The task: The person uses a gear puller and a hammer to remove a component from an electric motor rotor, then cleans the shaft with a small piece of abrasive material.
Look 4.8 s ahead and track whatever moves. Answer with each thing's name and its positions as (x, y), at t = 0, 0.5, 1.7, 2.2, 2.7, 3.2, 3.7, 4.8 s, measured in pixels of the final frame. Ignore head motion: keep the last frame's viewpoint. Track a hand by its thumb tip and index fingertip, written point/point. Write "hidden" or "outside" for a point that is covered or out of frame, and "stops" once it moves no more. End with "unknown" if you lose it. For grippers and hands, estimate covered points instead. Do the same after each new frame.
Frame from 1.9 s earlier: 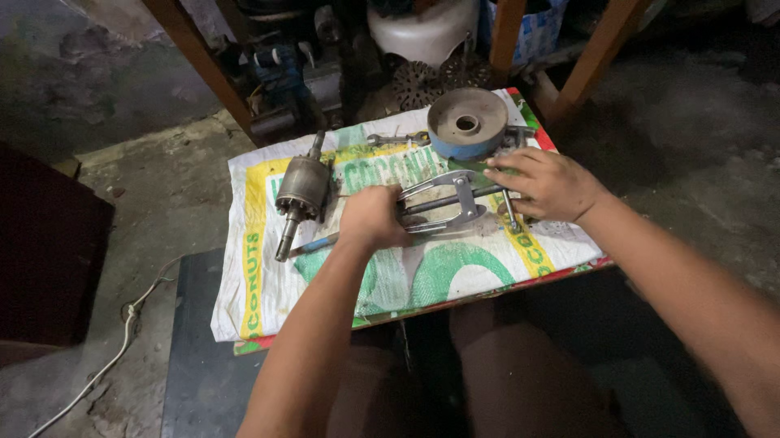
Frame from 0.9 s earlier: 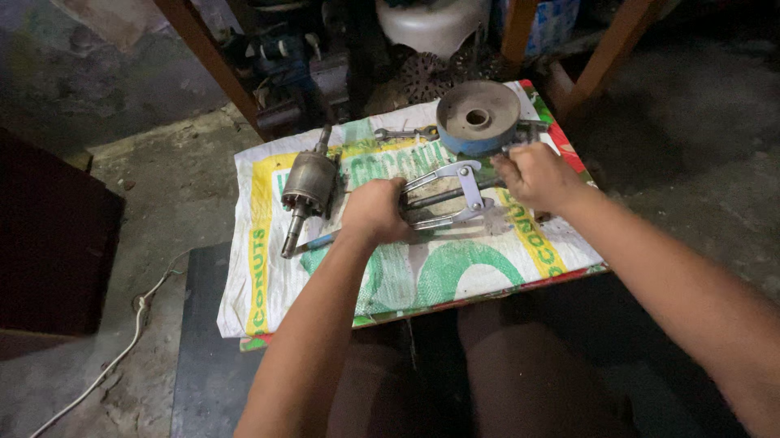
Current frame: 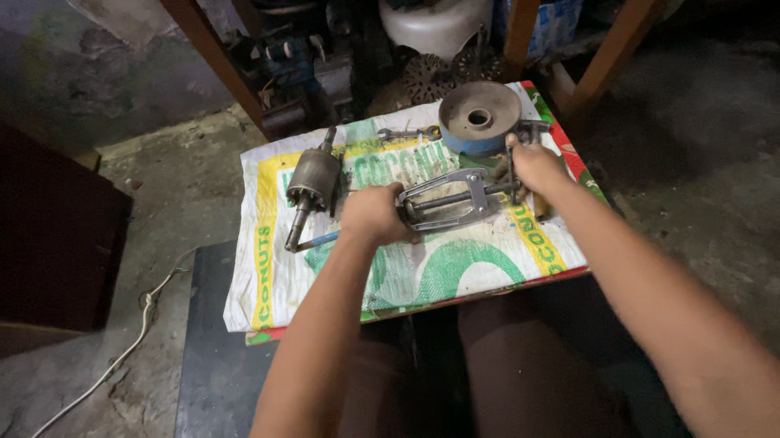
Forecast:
silver two-jaw gear puller: (470, 195) (469, 187) (465, 206) (462, 206) (450, 179) (424, 190) stops
motor rotor with blue-tipped shaft: (372, 221) (371, 218) (365, 218) (364, 217) (364, 217) (368, 217) (369, 223) (384, 177)
wooden-handled hammer: (540, 198) (540, 198) (540, 198) (540, 198) (540, 198) (540, 198) (541, 169) (515, 172)
left hand: (413, 244)/(400, 198) (410, 236)/(398, 213) (412, 224)/(393, 206) (411, 225)/(390, 203) (412, 226)/(383, 187) (413, 226)/(386, 205) (405, 254)/(392, 187) (402, 210)/(399, 176)
right hand: (508, 134)/(505, 169) (519, 124)/(506, 145) (485, 185)/(475, 172) (467, 222)/(457, 198) (455, 176)/(460, 155) (452, 177)/(440, 167) (530, 173)/(545, 162) (510, 175)/(510, 177)

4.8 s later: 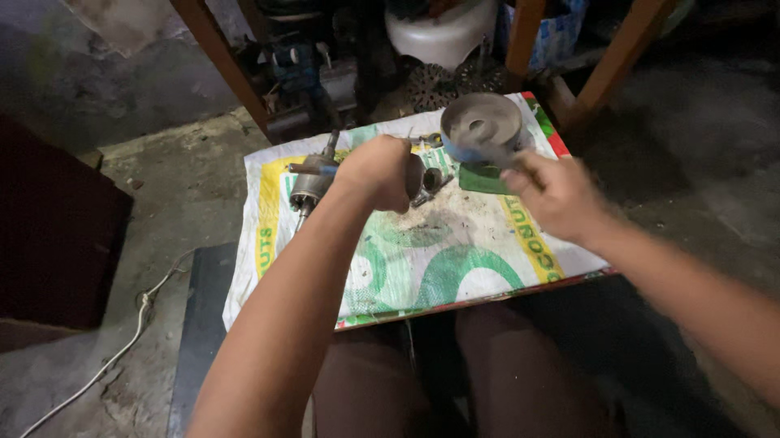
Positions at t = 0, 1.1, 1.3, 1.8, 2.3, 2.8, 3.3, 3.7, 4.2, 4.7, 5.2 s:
motor rotor with blue-tipped shaft: (384, 174) (370, 172) (377, 167) (369, 162) (373, 166) (371, 172) (388, 207) (382, 219) (383, 217) stops
wooden-handled hammer: (512, 170) (599, 105) (564, 142) (546, 116) (561, 88) (523, 137) (509, 173) (510, 177) stops
left hand: (400, 206)/(399, 173) (380, 197)/(382, 163) (385, 192)/(387, 162) (382, 188)/(382, 151) (382, 193)/(384, 157) (378, 192)/(379, 155) (394, 224)/(405, 183) (401, 225)/(404, 200) (400, 230)/(404, 194) (400, 223)/(388, 194) (412, 224)/(390, 195)
right hand: (507, 174)/(508, 176) (621, 94)/(582, 121) (560, 166)/(516, 168) (537, 158)/(525, 161) (549, 102)/(544, 103) (511, 160)/(521, 160) (518, 183)/(504, 164) (512, 186)/(506, 172) (512, 183)/(506, 171) (511, 188)/(498, 167) (548, 243)/(547, 222)

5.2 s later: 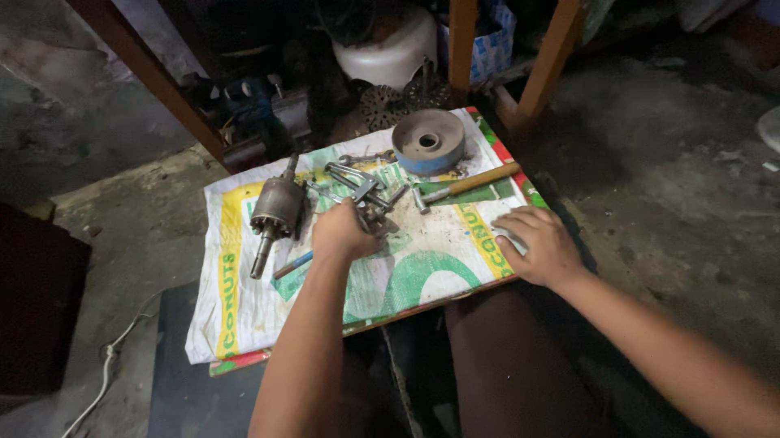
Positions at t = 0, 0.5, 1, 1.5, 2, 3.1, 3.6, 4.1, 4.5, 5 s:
silver two-jaw gear puller: (362, 187) (362, 187) (362, 187) (362, 187) (362, 187) (362, 187) (362, 187) (371, 120) (379, 63) (335, 72)
motor rotor with blue-tipped shaft: (346, 232) (344, 232) (343, 238) (345, 239) (337, 241) (343, 213) (353, 190) (352, 188) (358, 187) (365, 182)
left hand: (374, 240)/(349, 215) (368, 233)/(352, 211) (364, 241)/(352, 215) (366, 242)/(349, 208) (360, 242)/(351, 218) (371, 221)/(356, 188) (379, 187)/(351, 157) (379, 186)/(352, 158) (381, 193)/(353, 156) (392, 189)/(352, 128)
right hand: (499, 240)/(496, 221) (512, 239)/(487, 217) (467, 252)/(463, 224) (463, 248)/(460, 220) (433, 231)/(455, 229) (424, 219)/(446, 217) (424, 222)/(441, 214) (381, 209)/(383, 198) (372, 48)/(387, 28) (327, 35)/(314, 23)

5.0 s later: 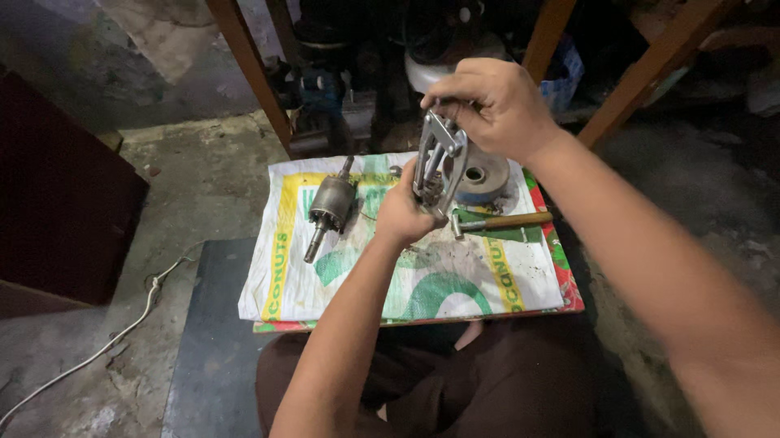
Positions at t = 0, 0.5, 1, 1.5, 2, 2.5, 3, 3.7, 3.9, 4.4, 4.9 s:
silver two-jaw gear puller: (442, 144) (420, 138) (436, 136) (433, 146) (429, 152) (428, 150) (428, 150) (422, 138) (415, 138) (419, 146) (431, 149)
left hand: (444, 218)/(424, 158) (436, 216)/(417, 169) (439, 225)/(415, 166) (440, 225)/(407, 157) (449, 218)/(420, 170) (441, 193)/(413, 174) (436, 191)/(419, 173) (425, 187)/(414, 165) (422, 187)/(415, 164) (422, 192)/(426, 166) (427, 190)/(436, 166)
right hand: (440, 105)/(434, 97) (415, 105)/(408, 95) (431, 100)/(422, 89) (426, 116)/(419, 103) (416, 123)/(406, 110) (410, 124)/(400, 113) (410, 118)/(403, 102) (421, 89)/(442, 55) (430, 114)/(400, 61) (452, 136)/(417, 111) (466, 137)/(441, 109)

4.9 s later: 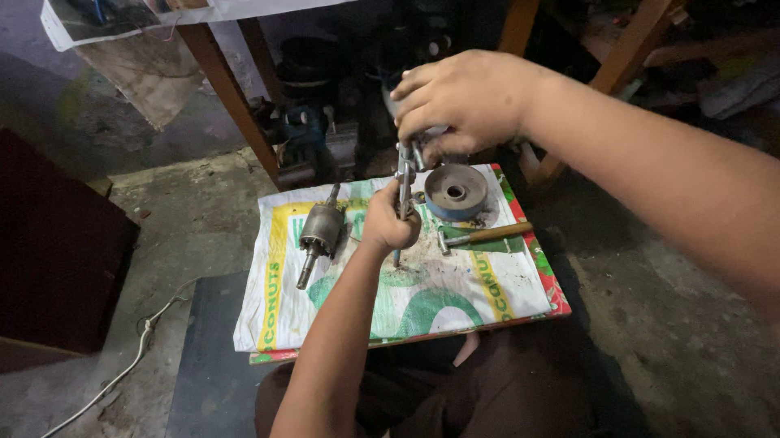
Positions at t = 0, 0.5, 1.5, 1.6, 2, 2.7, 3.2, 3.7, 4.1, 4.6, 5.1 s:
silver two-jaw gear puller: (406, 173) (395, 176) (403, 170) (411, 179) (395, 171) (411, 167) (390, 167) (417, 157) (411, 165) (400, 164) (396, 171)
left hand: (409, 211)/(415, 188) (405, 211)/(403, 199) (421, 184)/(409, 143) (432, 174)/(414, 142) (407, 196)/(413, 162) (439, 177)/(415, 153) (397, 191)/(406, 167) (424, 186)/(424, 149) (412, 193)/(427, 170) (414, 188)/(416, 157) (395, 196)/(411, 169)
right hand: (434, 161)/(410, 138) (388, 159)/(388, 135) (387, 140)/(398, 128) (374, 132)/(403, 128) (385, 144)/(359, 114) (389, 129)/(421, 124) (408, 156)/(384, 131) (384, 96)/(412, 94) (428, 132)/(409, 118) (384, 126)/(427, 124) (426, 159)/(382, 138)

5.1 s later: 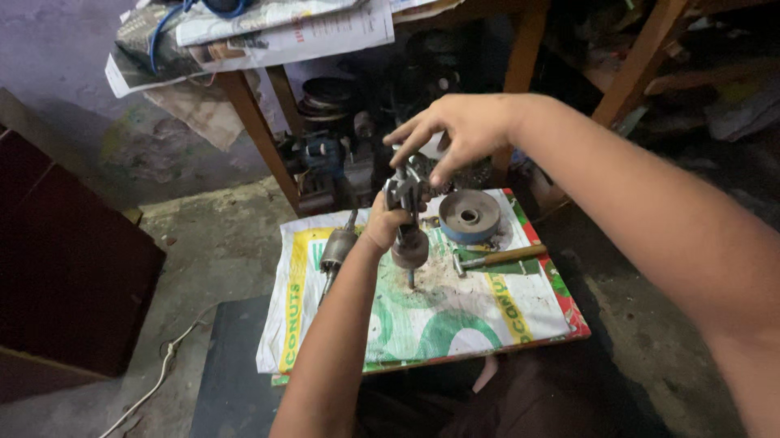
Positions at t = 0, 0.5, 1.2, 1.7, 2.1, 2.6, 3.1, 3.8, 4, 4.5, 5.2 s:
silver two-jaw gear puller: (407, 193) (406, 190) (421, 185) (417, 195) (406, 198) (415, 196) (416, 199) (420, 193) (401, 193) (398, 201) (415, 196)
left hand: (406, 217)/(421, 192) (416, 213)/(423, 192) (421, 210)/(436, 183) (412, 224)/(431, 193) (409, 219)/(422, 196) (410, 222)/(429, 190) (418, 218)/(437, 190) (415, 220)/(438, 195) (403, 218)/(420, 192) (395, 224)/(421, 198) (410, 225)/(429, 197)
right hand: (434, 181)/(394, 163) (402, 173)/(402, 165) (397, 145)/(423, 137) (428, 162)/(408, 149) (397, 171)/(424, 156) (446, 195)/(402, 175) (387, 173)/(415, 161) (434, 170)/(410, 154) (398, 175)/(421, 159) (419, 193)/(381, 169) (400, 155)/(388, 128)

